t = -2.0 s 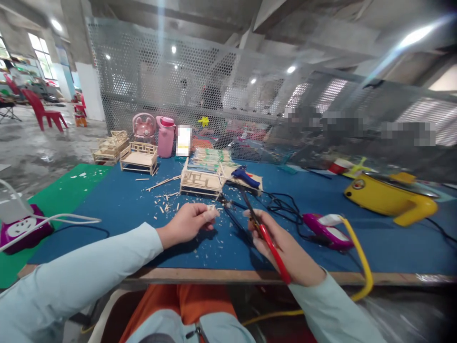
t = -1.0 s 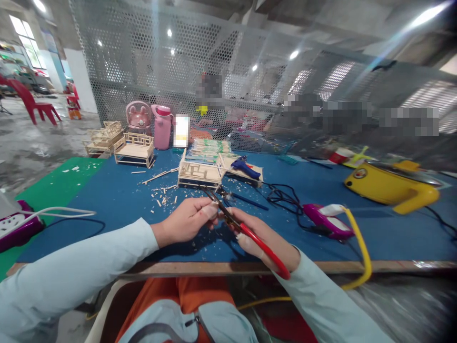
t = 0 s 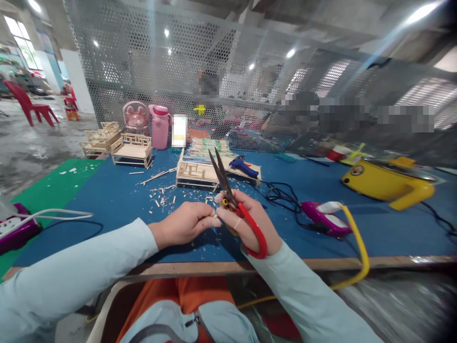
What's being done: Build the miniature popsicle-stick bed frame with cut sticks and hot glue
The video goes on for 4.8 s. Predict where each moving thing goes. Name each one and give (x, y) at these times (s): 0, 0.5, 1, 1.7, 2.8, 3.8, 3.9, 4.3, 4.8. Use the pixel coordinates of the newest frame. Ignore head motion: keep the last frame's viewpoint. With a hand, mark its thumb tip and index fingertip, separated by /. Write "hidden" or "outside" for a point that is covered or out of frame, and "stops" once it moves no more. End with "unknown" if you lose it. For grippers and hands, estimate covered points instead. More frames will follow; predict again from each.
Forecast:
red and yellow handled scissors: (235, 205) (233, 196) (229, 187) (220, 201) (222, 204) (231, 193) (230, 193) (225, 195) (220, 201)
short cut wooden stick: (214, 215) (210, 197) (207, 191) (203, 183) (206, 183) (212, 192) (212, 192) (207, 187) (204, 182)
left hand: (220, 220)/(207, 229) (213, 199)/(218, 202) (200, 179)/(197, 196) (203, 179)/(197, 201) (207, 182)/(200, 202) (214, 196)/(218, 198) (214, 194)/(216, 199) (204, 183)/(200, 200) (202, 179)/(197, 196)
right hand: (218, 210)/(219, 201) (215, 192)/(214, 188) (216, 187)/(213, 186) (220, 209)/(199, 195) (224, 207)/(201, 202) (215, 189)/(214, 183) (213, 190)/(213, 184) (218, 198)/(207, 189) (221, 210)/(200, 194)

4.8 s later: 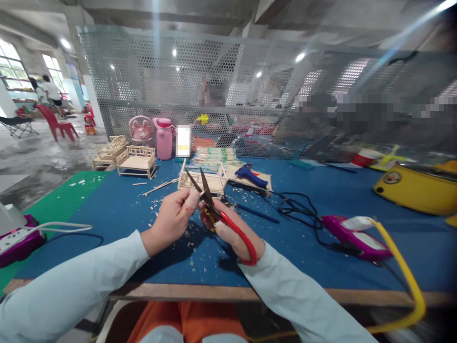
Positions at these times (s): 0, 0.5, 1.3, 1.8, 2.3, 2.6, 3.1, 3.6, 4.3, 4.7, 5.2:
red and yellow handled scissors: (217, 215) (217, 216) (217, 215) (222, 212) (271, 218) hidden hidden hidden hidden hidden hidden
left hand: (198, 191)/(195, 209) (198, 194)/(191, 209) (203, 201)/(193, 211) (202, 197)/(194, 210) (206, 198)/(203, 210) (205, 199)/(202, 212) (201, 188)/(198, 203) (190, 179)/(203, 150) (199, 184)/(211, 160) stops
right hand: (216, 226)/(198, 207) (219, 229)/(196, 206) (213, 224)/(197, 210) (206, 212)/(208, 204) (278, 224)/(273, 215) (236, 199)/(228, 197) (203, 185)/(204, 189) (208, 173)/(208, 178) (204, 176)/(206, 181) (205, 175)/(208, 181) (216, 173)/(211, 164)

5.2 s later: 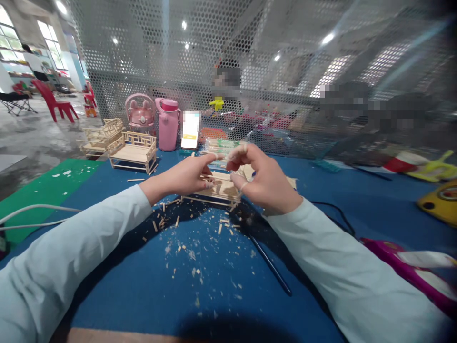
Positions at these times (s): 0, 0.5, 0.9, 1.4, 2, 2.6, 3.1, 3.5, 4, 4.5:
left hand: (210, 185)/(223, 158) (214, 185)/(223, 162) (214, 186)/(224, 157) (210, 184)/(223, 155) (211, 185)/(222, 154) (208, 185)/(223, 154) (208, 185)/(222, 153) (208, 185)/(220, 148) stops
right hand: (233, 175)/(227, 163) (216, 180)/(210, 165) (223, 183)/(211, 165) (218, 181)/(209, 165) (224, 183)/(213, 170) (217, 181)/(207, 174) (218, 181)/(207, 167) (213, 179)/(207, 162) (218, 180)/(210, 167) (219, 180)/(212, 168)

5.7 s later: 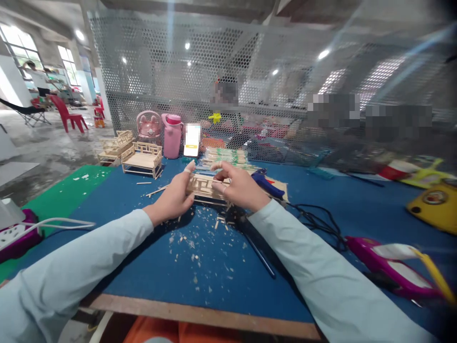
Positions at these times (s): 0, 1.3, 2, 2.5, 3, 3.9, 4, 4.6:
left hand: (192, 194)/(195, 163) (213, 186)/(214, 201) (216, 222)/(206, 237) (216, 236)/(210, 237) (211, 218)/(205, 228) (194, 195)/(190, 206) (194, 193)/(191, 204) (182, 187)/(175, 200)
right hand: (215, 184)/(210, 173) (213, 184)/(209, 169) (244, 158)/(243, 168) (232, 188)/(242, 210) (215, 199)/(228, 216) (194, 231)/(187, 215) (195, 231)/(187, 214) (231, 214)/(238, 235)

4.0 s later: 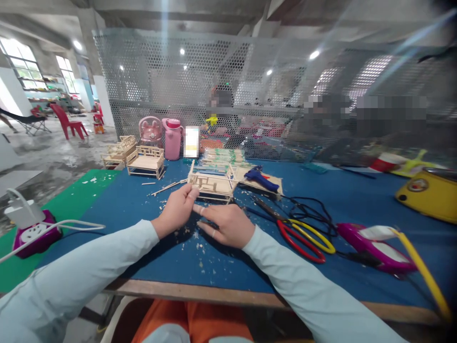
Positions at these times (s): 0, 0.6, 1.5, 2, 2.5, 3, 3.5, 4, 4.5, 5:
left hand: (197, 189)/(194, 200) (186, 185)/(180, 197) (208, 202)/(198, 214) (242, 233)/(238, 205) (261, 248)/(271, 253) (179, 177)/(184, 178) (183, 183)/(176, 196) (195, 199)/(194, 202) (170, 186)/(170, 184) (185, 199)/(184, 205)
right hand: (199, 223)/(191, 209) (230, 204)/(238, 223) (224, 192)/(209, 202) (255, 211)/(232, 219) (275, 243)/(275, 216) (271, 218)/(259, 208) (259, 204)/(254, 204) (248, 215)/(246, 218) (226, 213)/(227, 218) (217, 213)/(219, 220)

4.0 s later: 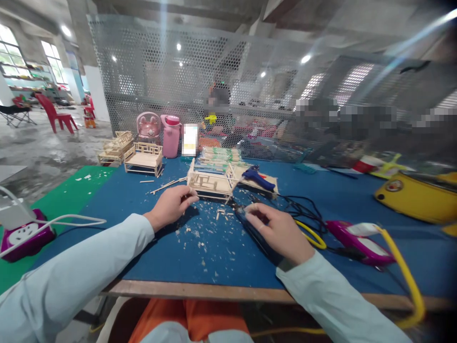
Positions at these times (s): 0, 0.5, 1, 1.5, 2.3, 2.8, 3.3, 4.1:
left hand: (197, 198)/(195, 201) (170, 185)/(169, 182) (185, 198)/(184, 204) (204, 205)/(200, 203) (174, 174)/(176, 166) (169, 172)/(173, 166) (208, 186)/(221, 164) (215, 186)/(229, 168)
right hand: (248, 213)/(247, 217) (227, 212)/(227, 217) (218, 212)/(220, 219) (207, 206)/(206, 207) (216, 201)/(215, 205) (222, 191)/(223, 193) (227, 188)/(227, 189) (226, 189)/(224, 188)

